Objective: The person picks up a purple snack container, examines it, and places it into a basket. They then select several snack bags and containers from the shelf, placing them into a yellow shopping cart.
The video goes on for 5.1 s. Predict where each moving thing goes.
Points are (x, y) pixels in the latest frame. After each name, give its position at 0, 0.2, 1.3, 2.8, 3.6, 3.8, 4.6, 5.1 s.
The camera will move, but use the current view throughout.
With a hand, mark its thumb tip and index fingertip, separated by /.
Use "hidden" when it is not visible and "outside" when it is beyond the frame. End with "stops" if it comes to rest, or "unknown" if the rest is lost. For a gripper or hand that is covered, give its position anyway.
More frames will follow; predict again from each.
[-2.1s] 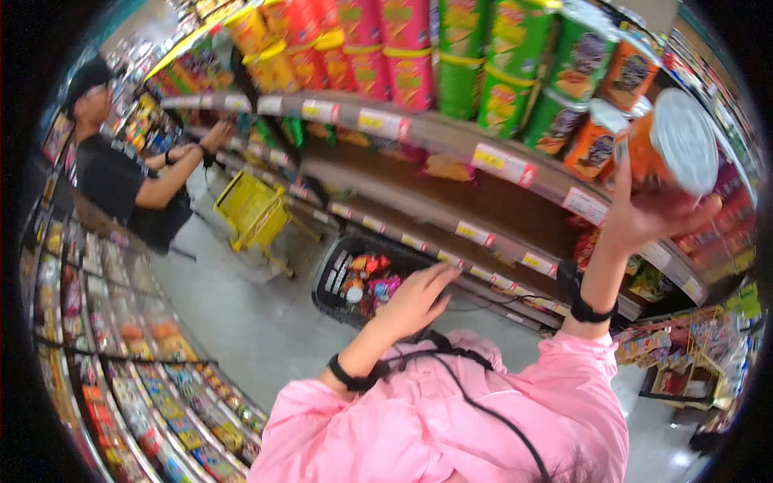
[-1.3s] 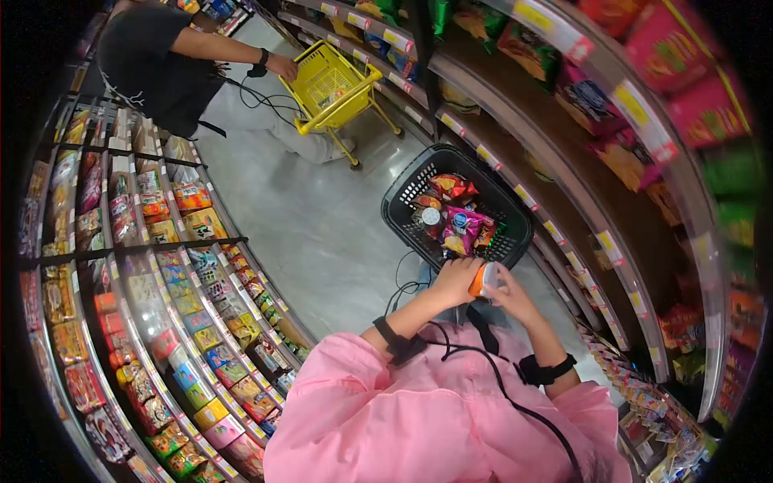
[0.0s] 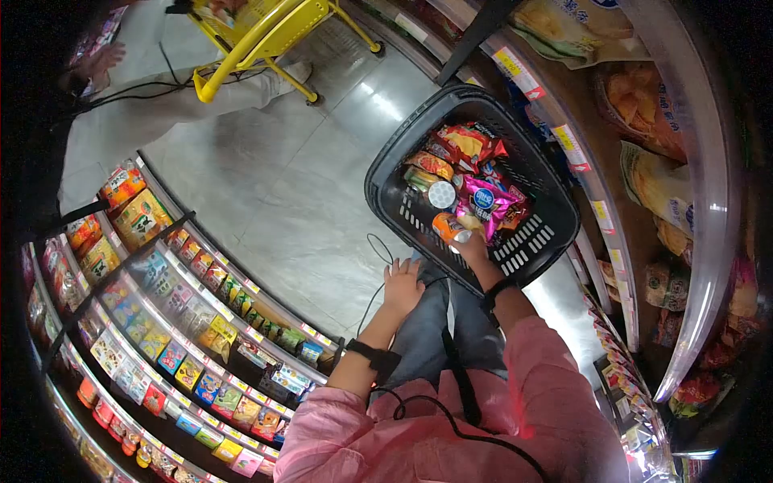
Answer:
left hand: (421, 284)/(418, 260) (413, 285)/(407, 263) (593, 455)/(609, 443) outside (610, 481)/(622, 473) (606, 475)/(622, 466) unknown

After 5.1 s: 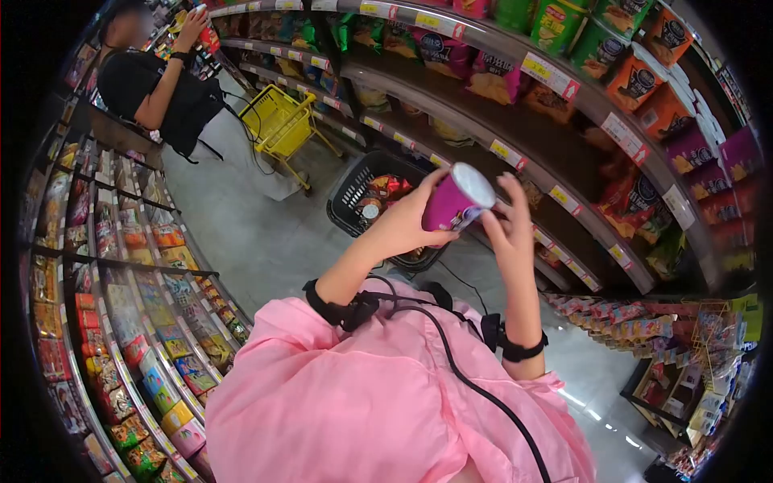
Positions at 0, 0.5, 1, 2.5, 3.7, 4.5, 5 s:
purple chip canister: (457, 199) (435, 252) (382, 223) (353, 216) (355, 208) stops
left hand: (456, 241)/(447, 170) (420, 274)/(431, 237) (365, 237)/(375, 211) (344, 205)/(347, 212) (385, 222)/(386, 222) (393, 252)/(391, 256) (430, 99)/(447, 100)
right hand: (484, 215)/(507, 179) (433, 250)/(444, 235) (372, 216)/(380, 201) (345, 221)/(356, 207) (497, 315)/(499, 313) (517, 349)/(513, 345) (515, 346)/(512, 343)

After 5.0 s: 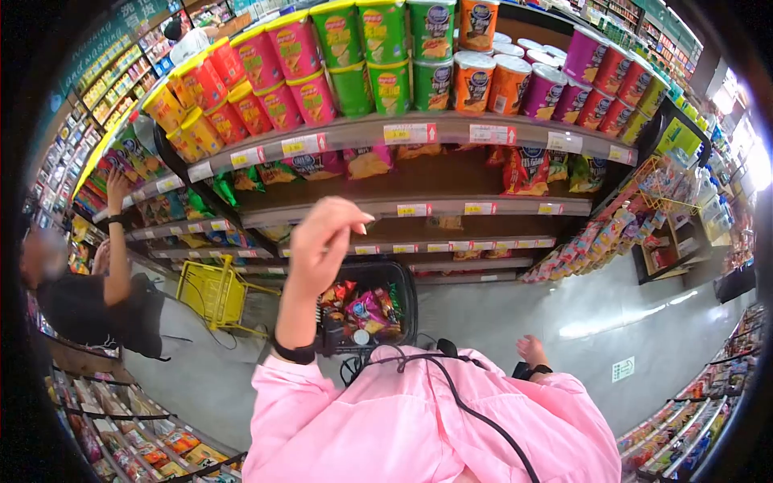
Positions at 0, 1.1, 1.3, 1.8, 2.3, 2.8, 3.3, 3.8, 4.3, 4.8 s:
orange chip canister: (477, 23) (477, 23) (477, 23) (477, 23) (500, 15) (442, 135) (447, 153) (464, 152) (484, 172) (484, 182)
left hand: (349, 233)/(362, 228) (172, 387)/(185, 436) (300, 369)/(337, 400) (418, 256)/(417, 234) (402, 240)/(396, 220) (477, 167)/(399, 122) (484, 173)/(405, 146) (490, 183)/(431, 139) (511, 172)/(453, 128) (503, 173)/(474, 144)
right hand: (527, 335)/(523, 335) (505, 277)/(502, 277) (506, 201)/(501, 196) (491, 25)/(511, 9) (501, 17)/(536, 1) (458, 110)/(438, 94) (474, 122)/(445, 108) (486, 133)/(467, 110) (489, 165)/(447, 156) (464, 178)/(436, 174)

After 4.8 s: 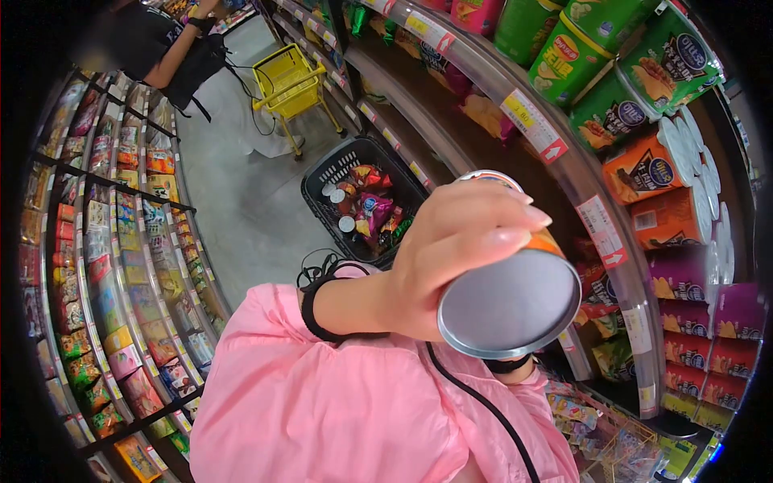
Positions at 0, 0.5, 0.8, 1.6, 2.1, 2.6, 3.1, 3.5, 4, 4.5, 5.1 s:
orange chip canister: (507, 278) (511, 284) (503, 259) (527, 259) (537, 238) (525, 248) (499, 240) (499, 233) (510, 233) (497, 241) (341, 181)
left hand: (521, 313)/(526, 240) (530, 329)/(522, 264) (537, 324)/(524, 242) (462, 294)/(520, 198) (415, 202)/(433, 195) (505, 301)/(539, 174) (462, 256)/(491, 195) (391, 164)/(428, 191) (382, 185)/(404, 162) (448, 264)/(498, 149) (267, 177)/(311, 117)
right hand: (497, 241)/(489, 195) (506, 234)/(510, 178) (479, 247)/(537, 209) (498, 225)/(547, 197) (505, 234)/(536, 211) (490, 221)/(542, 191) (480, 218)/(521, 185) (462, 212)/(489, 182) (452, 252)/(495, 219) (451, 233)/(495, 194) (333, 185)/(368, 136)

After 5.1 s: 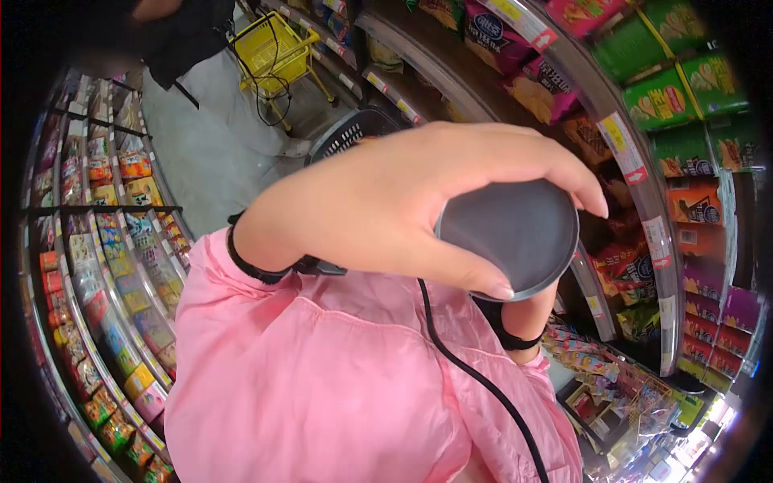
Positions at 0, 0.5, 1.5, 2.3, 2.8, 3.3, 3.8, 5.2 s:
orange chip canister: (507, 233) (409, 198) (355, 151) (352, 197) (347, 192) (337, 179) stops
left hand: (508, 286)/(581, 211) (328, 196)/(386, 129) (320, 123)/(336, 119) (343, 191)/(343, 191) (341, 189)/(340, 190) (338, 199)/(342, 198) (299, 185)/(303, 179) (256, 317)/(258, 306)
right hand: (482, 230)/(511, 164) (407, 202)/(484, 138) (377, 135)/(367, 132) (349, 191)/(356, 188) (344, 198)/(353, 181) (363, 223)/(364, 219) (431, 293)/(429, 294) (380, 333)/(381, 330)

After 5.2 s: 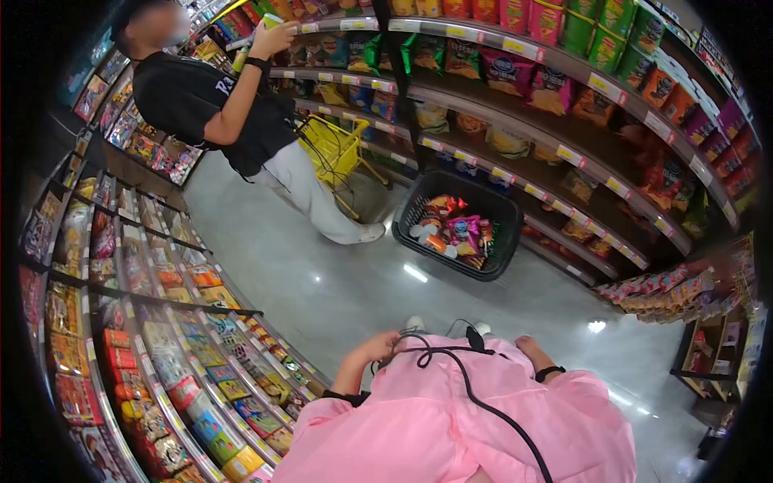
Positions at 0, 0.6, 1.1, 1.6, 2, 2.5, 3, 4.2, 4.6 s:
left hand: (403, 349)/(401, 341) (345, 329)/(346, 338) (359, 308)/(358, 310) (384, 231)/(385, 227) (382, 195)/(383, 191) (356, 167)/(362, 162) (310, 143)/(315, 137) (319, 65)/(322, 55) (323, 59)/(328, 52)
right hand: (514, 342)/(513, 342) (449, 334)/(457, 343) (447, 309)/(454, 311) (464, 253)/(466, 254) (473, 241)/(472, 245) (450, 248)/(450, 252) (358, 192)/(362, 193) (339, 70)/(352, 62) (332, 60)/(349, 55)

